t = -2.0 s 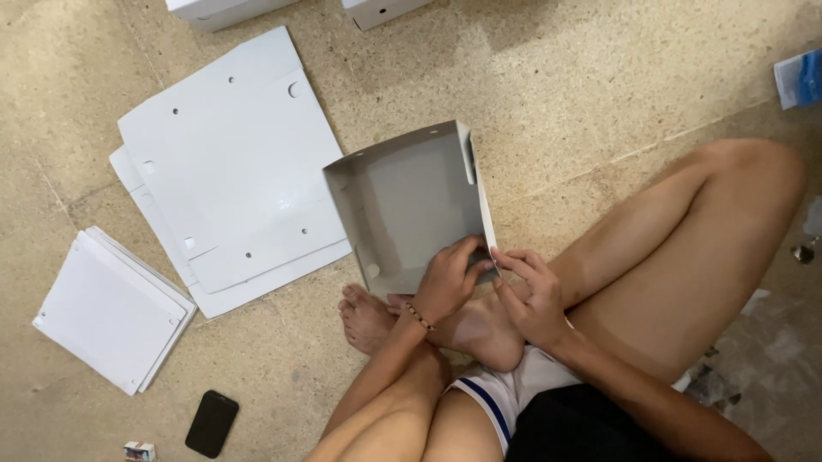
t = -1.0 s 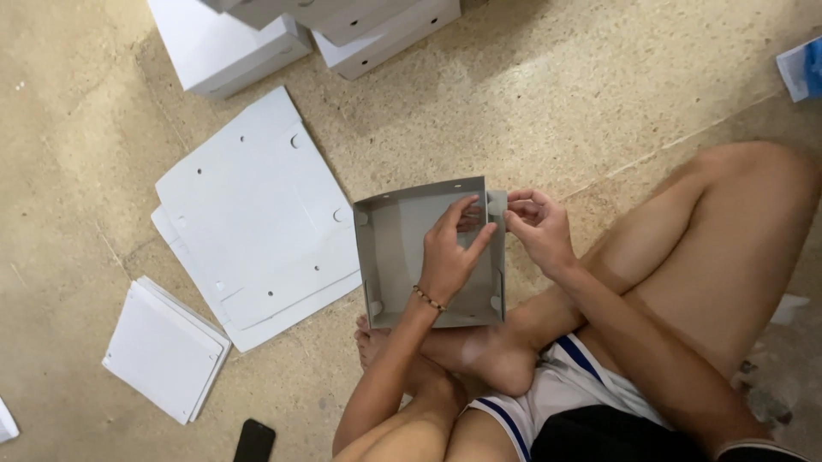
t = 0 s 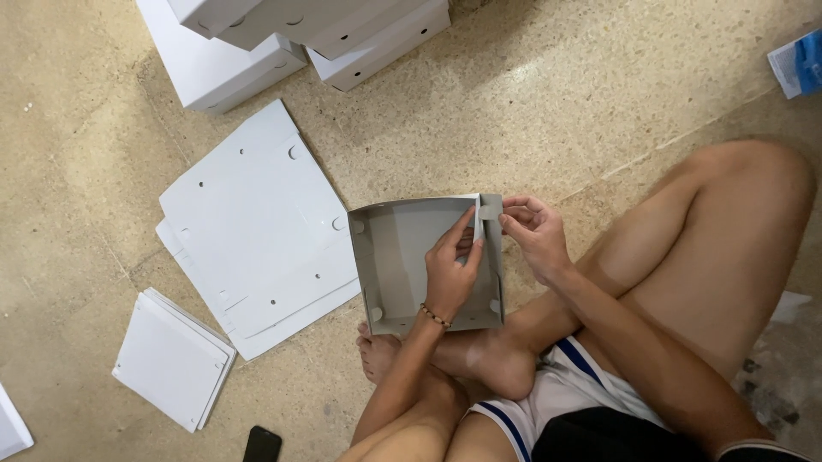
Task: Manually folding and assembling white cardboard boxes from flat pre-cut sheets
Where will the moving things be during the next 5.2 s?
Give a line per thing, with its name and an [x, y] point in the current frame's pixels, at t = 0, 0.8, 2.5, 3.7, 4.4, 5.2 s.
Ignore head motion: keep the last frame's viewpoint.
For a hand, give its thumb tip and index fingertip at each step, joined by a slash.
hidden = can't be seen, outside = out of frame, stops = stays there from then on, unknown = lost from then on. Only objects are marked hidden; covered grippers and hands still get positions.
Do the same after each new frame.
deep open cardboard box with gray interior: [425, 263] [433, 266] [583, 98] stops
gray and white cardboard lid sheet: [169, 362] [169, 362] [169, 362] [166, 365] [274, 305] [375, 283]
left hand: [477, 240]/[473, 206] [489, 245]/[483, 212] [280, 449]/[273, 439] [269, 455]/[263, 453] [287, 444]/[282, 440] [340, 369]/[303, 357]
right hand: [497, 218]/[500, 204] [495, 238]/[488, 215] [286, 383]/[264, 372] [161, 403]/[165, 400] [312, 319]/[315, 321] [492, 251]/[496, 239]

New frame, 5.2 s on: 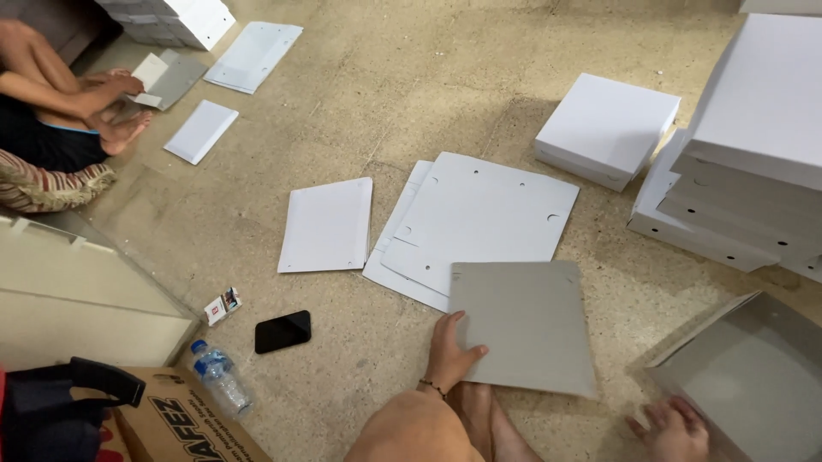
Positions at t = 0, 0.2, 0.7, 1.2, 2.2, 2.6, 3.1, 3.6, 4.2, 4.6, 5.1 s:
gray and white cardboard lid sheet: [521, 326] [565, 352] [609, 363] [612, 350] [608, 335] [606, 321] [568, 296] [554, 290] [564, 304] [564, 298] [557, 296]
left hand: [482, 349]/[464, 313] [510, 360]/[496, 311] [533, 361]/[530, 322] [537, 350]/[528, 322] [546, 353]/[548, 316] [585, 389]/[578, 368] [596, 392]/[591, 378] [578, 364]/[575, 360] [580, 390]/[587, 376] [581, 379]/[584, 361] [572, 386]/[579, 369]
right hand: [664, 406]/[674, 402] [639, 403]/[655, 399] [654, 418]/[685, 417] [665, 405]/[684, 399] [646, 397]/[664, 372] [637, 391]/[639, 403] [588, 399]/[589, 377] [579, 389]/[584, 384] [588, 385]/[583, 386] [582, 381]/[577, 380] [577, 384]/[575, 382]

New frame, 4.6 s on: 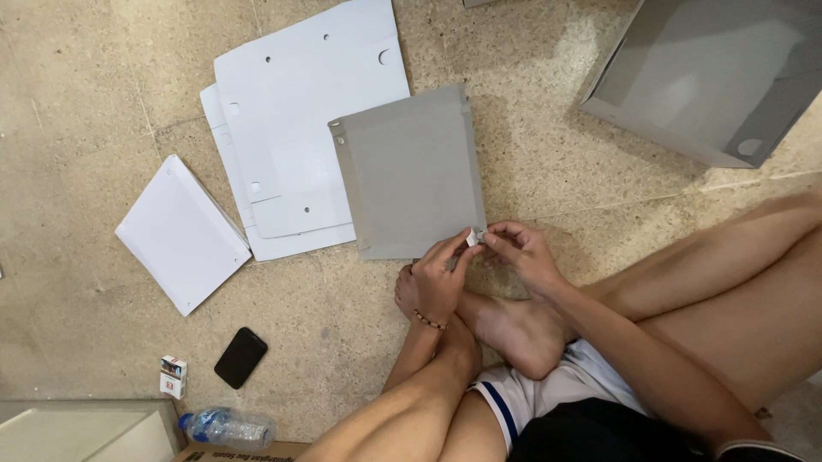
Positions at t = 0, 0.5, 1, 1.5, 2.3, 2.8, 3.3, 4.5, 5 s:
gray and white cardboard lid sheet: [410, 176] [404, 178] [407, 182] [403, 185] [406, 192] [411, 193] [405, 197] [427, 156] [412, 169]
left hand: [473, 247]/[466, 228] [475, 252]/[471, 232] [478, 251]/[473, 234] [486, 255]/[473, 238] [471, 248]/[470, 246] [477, 251]/[462, 268] [471, 250]/[460, 265] [411, 244]/[423, 234] [488, 236]/[486, 222]
right hand: [484, 237]/[482, 236] [479, 246]/[478, 243] [483, 251]/[478, 249] [485, 255]/[482, 249] [478, 259]/[487, 249] [476, 260]/[483, 258] [475, 257]/[481, 252] [520, 211]/[519, 205] [493, 225]/[493, 223]

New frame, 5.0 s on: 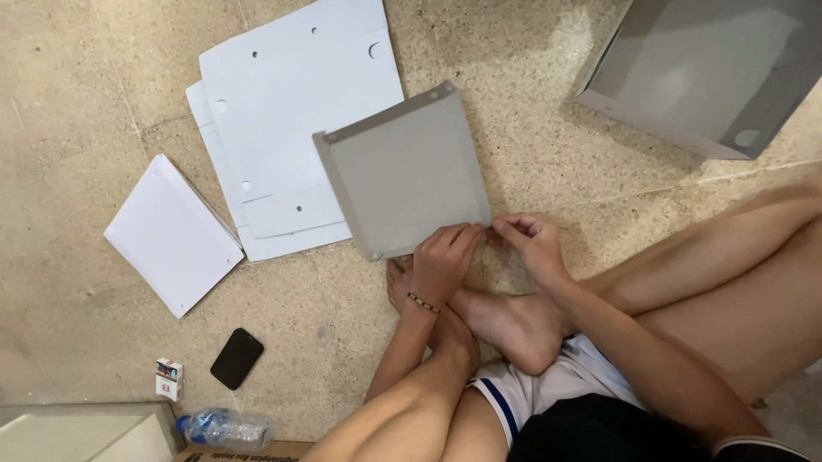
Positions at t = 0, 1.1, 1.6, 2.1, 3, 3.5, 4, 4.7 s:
gray and white cardboard lid sheet: [405, 172] [396, 180] [398, 182] [402, 180] [437, 171] [432, 172] [449, 148] [433, 151]
left hand: [482, 238]/[480, 224] [465, 229]/[469, 227] [469, 235]/[473, 230] [477, 240]/[484, 230] [422, 266]/[425, 253] [499, 238]/[497, 232] [489, 236]/[484, 228] [477, 230]/[479, 219]
right hand: [487, 226]/[487, 224] [475, 240]/[479, 230] [478, 245]/[480, 236] [486, 259]/[482, 236] [524, 192]/[535, 183] [527, 213]/[523, 204] [507, 216]/[507, 212] [490, 228]/[495, 211]

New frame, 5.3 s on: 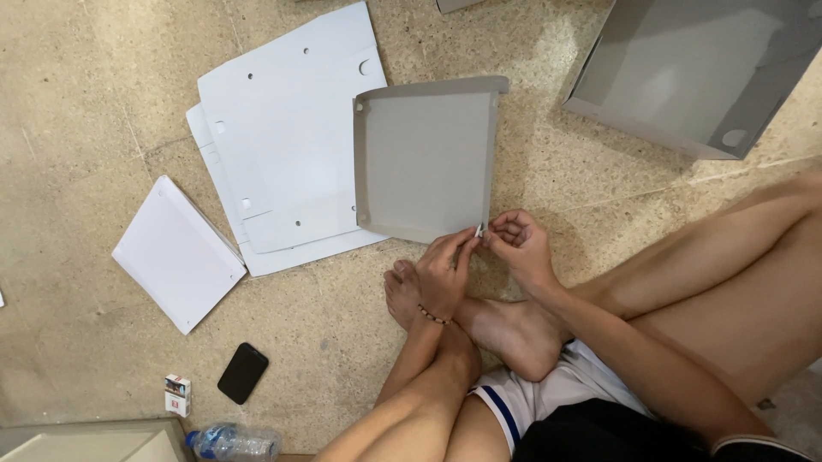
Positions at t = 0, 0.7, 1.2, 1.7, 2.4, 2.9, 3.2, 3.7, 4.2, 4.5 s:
gray and white cardboard lid sheet: [425, 160] [421, 162] [420, 163] [420, 167] [410, 179] [412, 183] [407, 186] stops
left hand: [473, 237]/[472, 225] [471, 235]/[471, 224] [472, 237]/[474, 225] [474, 241]/[477, 230] [478, 247]/[464, 225] [475, 249]/[471, 231] [479, 251]/[469, 236] [475, 248]/[475, 243] stops
right hand: [485, 234]/[496, 223] [483, 235]/[492, 223] [482, 235]/[494, 230] [488, 237]/[501, 238] [487, 260]/[488, 226] [480, 249]/[483, 225] [483, 249]/[482, 228] [492, 263]/[479, 225] [495, 258]/[484, 223] [491, 255]/[484, 224]

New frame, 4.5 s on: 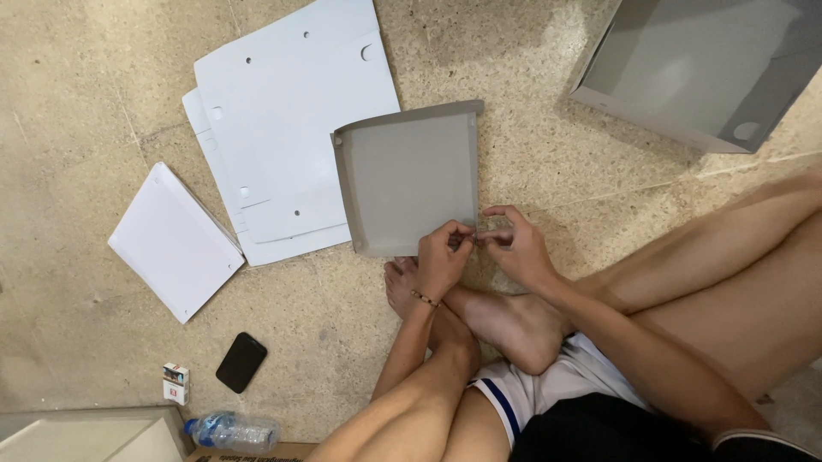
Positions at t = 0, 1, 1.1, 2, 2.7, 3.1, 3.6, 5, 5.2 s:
gray and white cardboard lid sheet: [408, 180] [424, 184] [425, 184] [425, 179] [441, 197] [424, 202] [428, 203] [430, 202] [437, 201]
left hand: [467, 239]/[470, 235] [478, 250]/[477, 242] [478, 251]/[476, 244] [475, 257]/[474, 243] [480, 277]/[476, 265] [531, 200]/[525, 165] [495, 176]/[487, 167] [506, 197]/[508, 189] [516, 204]/[516, 192]
right hand: [491, 245]/[484, 214] [482, 245]/[488, 224] [480, 246]/[488, 225] [497, 231]/[491, 216] [520, 182]/[526, 174] [505, 200]/[510, 189] [507, 197]/[506, 184] [510, 197]/[509, 191] [517, 221]/[517, 191]

